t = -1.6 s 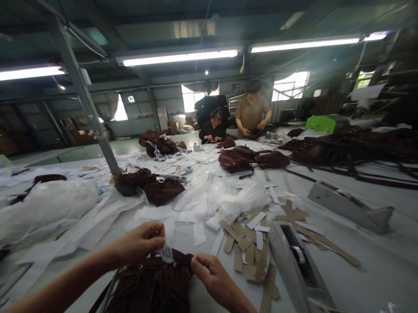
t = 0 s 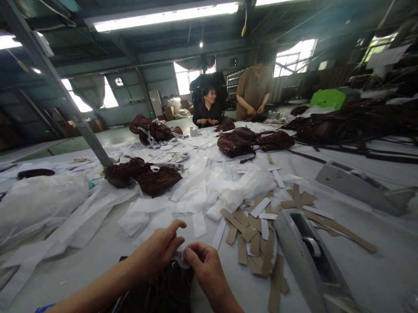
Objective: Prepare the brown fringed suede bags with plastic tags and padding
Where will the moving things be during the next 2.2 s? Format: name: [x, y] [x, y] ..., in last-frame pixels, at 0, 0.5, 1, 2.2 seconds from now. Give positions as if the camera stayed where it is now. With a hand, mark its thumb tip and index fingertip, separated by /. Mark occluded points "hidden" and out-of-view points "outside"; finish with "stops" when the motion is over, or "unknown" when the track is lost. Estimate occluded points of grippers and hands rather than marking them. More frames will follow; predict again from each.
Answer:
brown fringed suede bag: [160, 290] [166, 291] [171, 291] [140, 297]
bag strap in clear plastic sleeve: [180, 259] [180, 263] [180, 266] [162, 260]

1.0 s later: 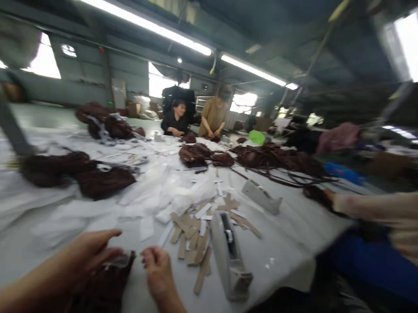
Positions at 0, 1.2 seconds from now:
brown fringed suede bag: [103, 287] [60, 301]
bag strap in clear plastic sleeve: [119, 259] [97, 258]
left hand: [117, 246]/[117, 242] [95, 248]/[88, 259]
right hand: [143, 255]/[138, 256] [110, 254]/[107, 268]

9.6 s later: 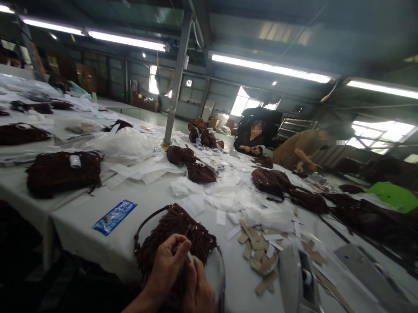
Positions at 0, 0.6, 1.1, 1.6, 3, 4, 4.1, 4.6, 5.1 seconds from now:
bag strap in clear plastic sleeve: [189, 258] [183, 248] [185, 254] [187, 260] [195, 261] [204, 253] [206, 263] [202, 238] [207, 236]
left hand: [191, 235]/[188, 241] [180, 224]/[177, 229] [199, 263]/[195, 257] unknown
right hand: [193, 260]/[189, 250] [179, 250]/[180, 247] unknown

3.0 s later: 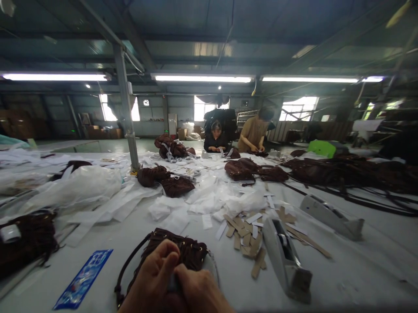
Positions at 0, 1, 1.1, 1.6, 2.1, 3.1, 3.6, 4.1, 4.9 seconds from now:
bag strap in clear plastic sleeve: [174, 281] [183, 267] [186, 277] [175, 253] [182, 249] [185, 265] [189, 273] [186, 265] [191, 253]
left hand: [178, 254]/[178, 258] [173, 236]/[180, 245] [190, 250]/[191, 255] [168, 219]/[166, 226] [169, 224]/[180, 228] [176, 228]/[182, 240] [190, 247]/[185, 254] [175, 230]/[178, 242] [192, 230]/[195, 234]
right hand: [163, 302]/[171, 282] [183, 274]/[186, 267] [186, 280]/[185, 273] [185, 261]/[181, 257] [180, 261]/[184, 258] [178, 272]/[186, 267] [182, 309]/[191, 268] [180, 275]/[187, 271] [191, 258]/[193, 252]

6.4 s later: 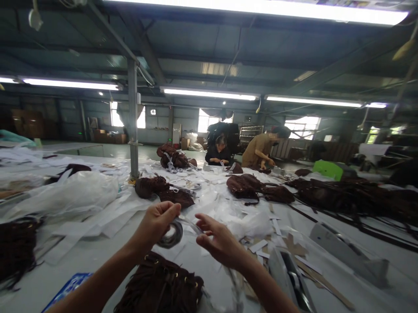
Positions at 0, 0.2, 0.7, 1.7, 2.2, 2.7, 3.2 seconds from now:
bag strap in clear plastic sleeve: [172, 232] [172, 226] [177, 226] [186, 226] [193, 219] [192, 244] [197, 245]
left hand: [180, 201]/[175, 213] [180, 196]/[175, 209] [196, 217]/[194, 222] [171, 205]/[175, 216] [195, 193]/[190, 201] [201, 215]/[202, 221] [199, 219]/[199, 226]
right hand: [191, 236]/[192, 224] [184, 222]/[187, 234] [184, 243]/[186, 235] [190, 227]/[187, 231] [189, 216]/[194, 216] [197, 239]/[198, 241] [199, 244]/[202, 245]

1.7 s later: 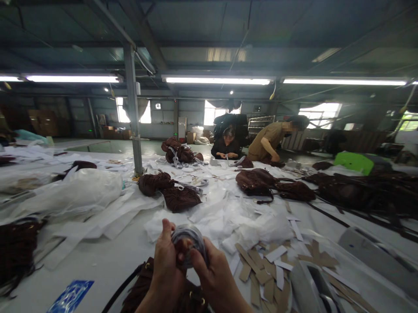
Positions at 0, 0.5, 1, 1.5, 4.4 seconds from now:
bag strap in clear plastic sleeve: [188, 245] [196, 239] [197, 266] [203, 268] [182, 307]
left hand: [169, 216]/[175, 229] [198, 203]/[193, 213] [208, 230]/[209, 235] [206, 234]/[206, 241] [172, 294]/outside
right hand: [193, 247]/[190, 250] [191, 233]/[199, 231] [203, 257]/[205, 259] [206, 264]/[210, 264] [247, 265]/[245, 269]

